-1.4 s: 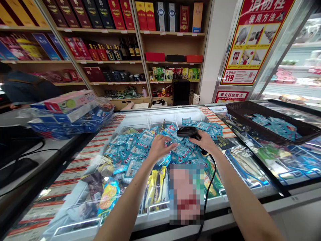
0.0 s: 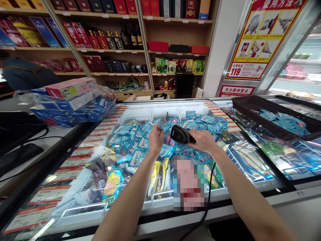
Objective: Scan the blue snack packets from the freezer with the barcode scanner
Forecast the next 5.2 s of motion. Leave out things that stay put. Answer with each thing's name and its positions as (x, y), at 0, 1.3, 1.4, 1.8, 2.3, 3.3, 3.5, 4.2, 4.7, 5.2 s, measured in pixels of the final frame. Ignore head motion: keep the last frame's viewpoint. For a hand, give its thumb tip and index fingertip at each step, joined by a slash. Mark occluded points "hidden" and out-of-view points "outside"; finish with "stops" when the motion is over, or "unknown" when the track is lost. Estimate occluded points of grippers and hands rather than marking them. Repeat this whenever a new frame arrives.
black barcode scanner: (182, 135) (181, 136) (181, 136) (188, 130) (190, 129) stops
blue snack packet: (166, 128) (167, 128) (167, 128) (156, 132) (151, 128) (153, 129) (135, 124) (138, 128) stops
blue snack packet: hidden hidden hidden hidden hidden hidden hidden (175, 136) (166, 131) (165, 129)
left hand: (163, 130)/(162, 129) (165, 130)/(164, 129) (165, 130)/(164, 129) (151, 128)/(151, 128) (147, 131)/(151, 131) (147, 124)/(146, 124) (136, 124)/(126, 117) (181, 137)/(175, 131) (169, 134)/(167, 127) (160, 128)/(159, 122)
right hand: (189, 141)/(188, 135) (188, 142)/(187, 135) (188, 141)/(187, 134) (193, 136)/(194, 130) stops

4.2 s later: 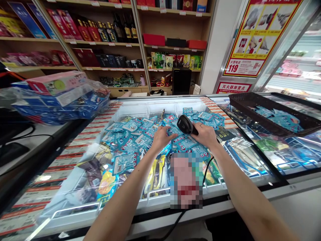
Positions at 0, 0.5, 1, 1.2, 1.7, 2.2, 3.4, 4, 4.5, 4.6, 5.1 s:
black barcode scanner: (187, 126) (188, 124) (187, 127) (183, 131) (183, 133) (184, 130) (186, 128) (187, 128) (185, 129) (184, 131) (183, 132)
blue snack packet: (171, 133) (162, 128) (161, 126) (160, 126) (162, 125) (157, 123) (142, 126) hidden hidden hidden hidden
blue snack packet: hidden hidden hidden hidden hidden hidden (169, 133) (160, 130) (162, 127) stops
left hand: (178, 135)/(171, 128) (165, 131)/(163, 124) (155, 125)/(154, 119) (153, 124)/(154, 118) (155, 124)/(155, 118) (149, 122)/(147, 115) (174, 136)/(167, 134) (154, 129)/(157, 125) (157, 126)/(156, 117) stops
right hand: (191, 133)/(193, 125) (193, 132)/(194, 125) (191, 134)/(193, 127) (190, 137)/(189, 130) (188, 138)/(189, 131) (190, 136)/(190, 130) (191, 135)/(193, 128) (191, 135)/(192, 128) (191, 136)/(191, 130) stops

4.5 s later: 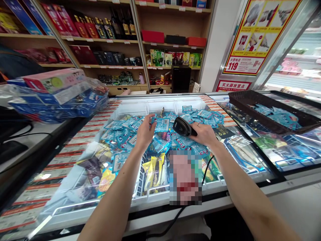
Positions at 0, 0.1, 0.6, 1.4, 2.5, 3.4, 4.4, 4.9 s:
blue snack packet: (161, 125) (162, 125) (164, 125) (163, 124) (147, 125) hidden hidden hidden
blue snack packet: hidden hidden hidden hidden hidden hidden (177, 137) (171, 133)
left hand: (156, 123)/(155, 115) (156, 123)/(155, 116) (158, 123)/(157, 117) (157, 123)/(156, 116) (153, 130)/(157, 127) (166, 131)/(169, 131) (184, 140)/(178, 134) (176, 139)/(171, 128)

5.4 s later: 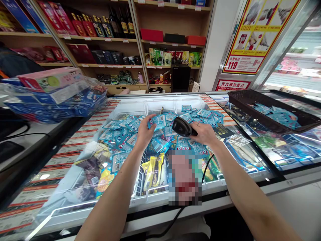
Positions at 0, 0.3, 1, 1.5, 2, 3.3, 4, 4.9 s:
blue snack packet: (164, 126) (161, 122) (163, 123) (162, 123) (145, 122) (144, 122) hidden hidden
blue snack packet: hidden hidden hidden hidden hidden (161, 131) (150, 118) (159, 121)

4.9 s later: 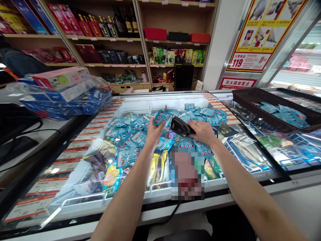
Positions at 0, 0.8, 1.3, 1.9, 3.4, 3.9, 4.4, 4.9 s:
black barcode scanner: (182, 127) (182, 127) (182, 127) (182, 126) (186, 123) (188, 120) (187, 121) (185, 126)
blue snack packet: (162, 118) (162, 118) (162, 121) (160, 120) (149, 122) (145, 125) (145, 125) hidden
blue snack packet: hidden hidden hidden hidden hidden (177, 136) (172, 133) (163, 122)
left hand: (166, 121)/(160, 117) (165, 121)/(160, 117) (161, 121)/(158, 119) (159, 121)/(156, 121) (158, 127)/(162, 125) (188, 141)/(180, 135) (182, 138)/(173, 128) (161, 125)/(162, 116)
right hand: (188, 133)/(188, 126) (187, 133)/(187, 126) (187, 133)/(187, 125) (187, 133)/(188, 125) (191, 129)/(191, 122) (193, 127)/(194, 120) (193, 128)/(193, 121) (190, 131)/(190, 123)

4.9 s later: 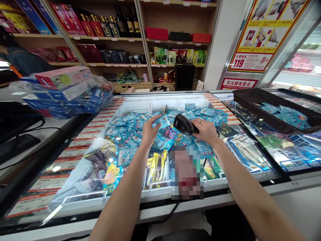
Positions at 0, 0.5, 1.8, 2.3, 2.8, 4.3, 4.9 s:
blue snack packet: (163, 122) (165, 123) (163, 122) (161, 122) (155, 122) hidden hidden
left hand: (161, 124)/(162, 116) (162, 125)/(163, 119) (159, 124)/(160, 118) (158, 123)/(157, 115) (162, 126)/(159, 117) (166, 122)/(168, 122) (171, 120)/(166, 113)

